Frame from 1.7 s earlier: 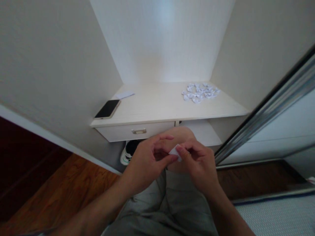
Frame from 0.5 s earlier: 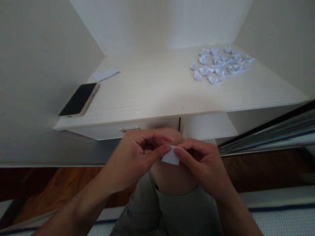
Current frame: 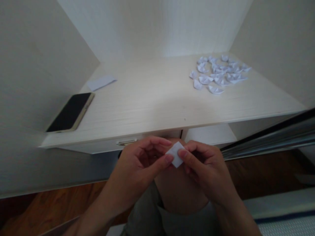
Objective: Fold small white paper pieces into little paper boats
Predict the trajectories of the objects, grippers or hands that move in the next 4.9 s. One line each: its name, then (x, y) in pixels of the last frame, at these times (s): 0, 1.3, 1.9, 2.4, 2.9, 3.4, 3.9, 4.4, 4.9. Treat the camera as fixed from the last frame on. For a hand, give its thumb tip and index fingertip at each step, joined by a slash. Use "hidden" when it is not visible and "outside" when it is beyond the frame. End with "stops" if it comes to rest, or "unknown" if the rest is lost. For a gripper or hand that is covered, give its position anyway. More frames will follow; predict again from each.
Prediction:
small folded white paper: (176, 155) (165, 113) (164, 113) (164, 115) (163, 113) stops
left hand: (176, 156)/(174, 147) (162, 112)/(163, 109) (162, 112)/(160, 104) (162, 113)/(164, 111) (157, 113)/(163, 116) (153, 115)/(162, 116) (155, 119)/(164, 117) (155, 118)/(164, 117) (154, 121)/(164, 118)
right hand: (176, 150)/(178, 163) (170, 113)/(158, 107) (169, 112)/(156, 103) (168, 114)/(165, 111) (169, 113)/(165, 116) (169, 114)/(164, 117) (170, 115)/(168, 120) (168, 116)/(167, 122) (171, 118)/(166, 121)

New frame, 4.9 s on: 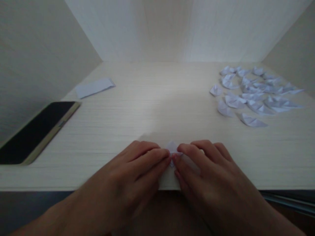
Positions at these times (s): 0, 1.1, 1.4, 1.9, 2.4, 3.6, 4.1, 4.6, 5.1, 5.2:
small folded white paper: (173, 151) (173, 153) (173, 151) (175, 148) (177, 145) hidden hidden hidden hidden hidden
left hand: (156, 170)/(172, 165) (159, 185)/(172, 164) (161, 185)/(173, 162) (176, 152)/(164, 146) (175, 140)/(170, 135) unknown
right hand: (184, 167)/(174, 165) (182, 185)/(184, 153) (174, 181)/(180, 151) (176, 184)/(182, 149) (177, 183)/(181, 148) unknown

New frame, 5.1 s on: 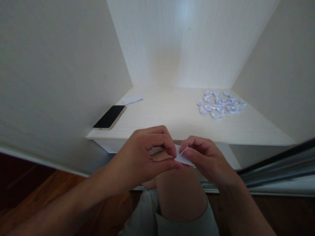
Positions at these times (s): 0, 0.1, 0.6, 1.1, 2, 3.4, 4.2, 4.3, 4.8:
small folded white paper: (183, 156) (183, 156) (187, 163) (183, 161) (170, 159) (171, 149) (171, 157) (171, 157) (173, 160)
left hand: (180, 164)/(175, 161) (181, 164)/(176, 162) (189, 170)/(187, 172) (189, 166)/(183, 167) (175, 166)/(170, 171) (161, 154)/(165, 156) (167, 160)/(166, 156) (168, 159)/(165, 153) (170, 161)/(166, 152)
right hand: (183, 152)/(182, 154) (183, 147)/(183, 155) (177, 148)/(177, 161) (174, 146)/(178, 161) (165, 147)/(171, 159) (171, 153)/(170, 150) (169, 158)/(165, 156) (169, 159)/(166, 157) (170, 163)/(164, 165)

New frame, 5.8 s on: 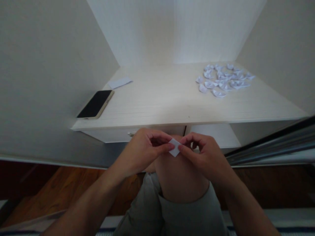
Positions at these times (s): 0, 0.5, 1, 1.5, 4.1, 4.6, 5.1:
left hand: (177, 147)/(178, 145) (174, 144)/(178, 141) (171, 143)/(177, 144) (169, 147)/(178, 147) (167, 147)/(168, 143) (173, 147)/(173, 143) (171, 149)/(169, 143)
right hand: (178, 147)/(177, 148) (180, 143)/(176, 144) (179, 142)/(174, 143) (185, 147)/(177, 146) unknown

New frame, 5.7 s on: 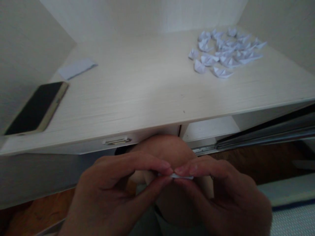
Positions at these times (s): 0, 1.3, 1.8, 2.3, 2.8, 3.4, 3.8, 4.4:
small folded white paper: (179, 176) hidden hidden (194, 210) (159, 188) (155, 182) (161, 184) (153, 182)

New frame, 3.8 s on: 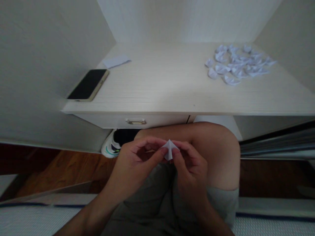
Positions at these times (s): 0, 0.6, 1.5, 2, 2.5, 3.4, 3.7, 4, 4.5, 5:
small folded white paper: (169, 149) (164, 147) (161, 146) (158, 146) (160, 147) (161, 146) (162, 149) (163, 147) (165, 147) (167, 143)
left hand: (169, 150)/(169, 146) (163, 148)/(164, 148) (158, 143)/(156, 139) (157, 142)/(156, 143) (160, 146)/(160, 144) (162, 145)/(162, 141) (164, 145)/(164, 144) (165, 144)/(161, 143) (165, 141)/(164, 139) (164, 152)/(167, 149)
right hand: (173, 149)/(167, 147) (166, 146)/(164, 151) (165, 138)/(165, 145) (164, 142)/(163, 145) (162, 144)/(158, 149) (163, 146)/(160, 148) (166, 146)/(162, 147) (166, 142)/(169, 148) (167, 153)/(160, 154) (184, 147)/(171, 159)

